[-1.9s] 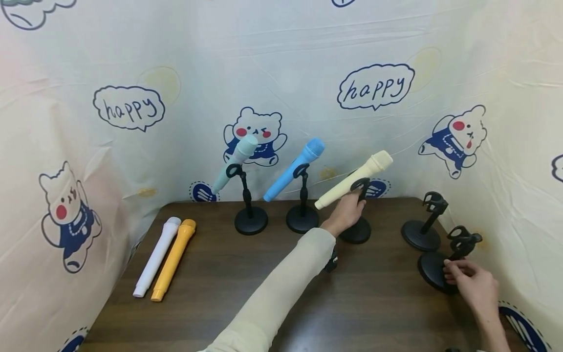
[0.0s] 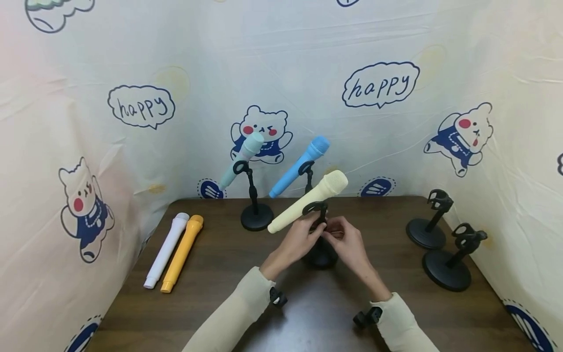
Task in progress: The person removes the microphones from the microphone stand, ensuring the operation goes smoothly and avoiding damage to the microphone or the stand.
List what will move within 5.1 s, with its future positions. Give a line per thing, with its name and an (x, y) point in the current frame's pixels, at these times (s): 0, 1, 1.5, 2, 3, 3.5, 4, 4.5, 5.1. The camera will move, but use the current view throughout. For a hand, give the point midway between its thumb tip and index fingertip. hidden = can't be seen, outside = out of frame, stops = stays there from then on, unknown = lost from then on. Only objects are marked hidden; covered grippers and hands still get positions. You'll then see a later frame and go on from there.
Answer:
cream microphone: (309, 201) (302, 206) (302, 206) (306, 205) (300, 210) (299, 217) stops
left hand: (320, 220) (309, 228) (294, 222) (301, 204) (297, 211) (297, 213) (297, 214) (292, 205) (294, 200)
right hand: (316, 229) (309, 236) (305, 234) (303, 232) stops

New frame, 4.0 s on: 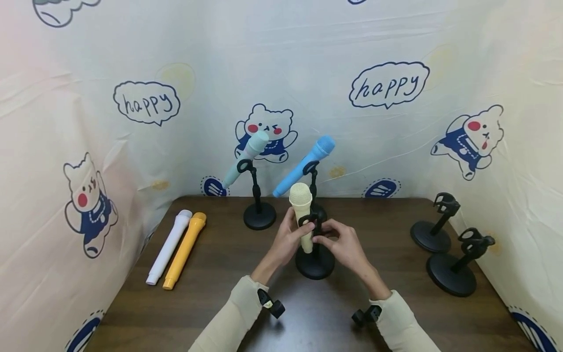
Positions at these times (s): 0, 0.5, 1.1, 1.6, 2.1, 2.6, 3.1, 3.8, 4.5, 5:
cream microphone: (304, 216) (304, 216) (304, 216) (303, 209) (303, 202) (301, 193) (301, 185) (291, 171) (274, 172) (252, 181)
left hand: (301, 214) (296, 205) (298, 200) (296, 193) (296, 185) (295, 175) (294, 167) (282, 151) (266, 152) (244, 159)

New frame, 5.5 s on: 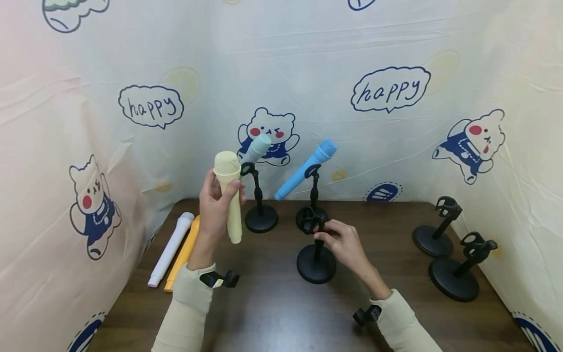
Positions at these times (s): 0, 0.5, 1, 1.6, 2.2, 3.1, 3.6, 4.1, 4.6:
cream microphone: (231, 196) (219, 212) (215, 226) (211, 237) (209, 243) (206, 249) stops
left hand: (226, 173) (215, 189) (212, 202) (206, 214) (208, 229) (203, 233) (203, 229) (248, 211) (298, 215)

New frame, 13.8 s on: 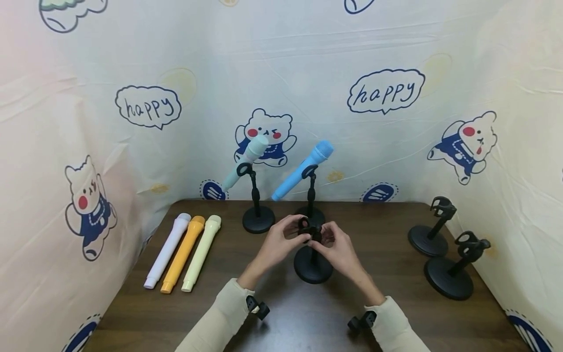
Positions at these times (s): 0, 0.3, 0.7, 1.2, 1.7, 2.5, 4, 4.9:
black microphone stand: (313, 252) (314, 252) (314, 252) (313, 252) (314, 252) (314, 252) (357, 241) (384, 231)
left hand: (300, 228) (300, 227) (300, 227) (300, 227) (300, 227) (302, 227) (292, 186) (293, 166)
right hand: (306, 238) (305, 236) (306, 239) (308, 240) (307, 239) (306, 243) (353, 229) (383, 218)

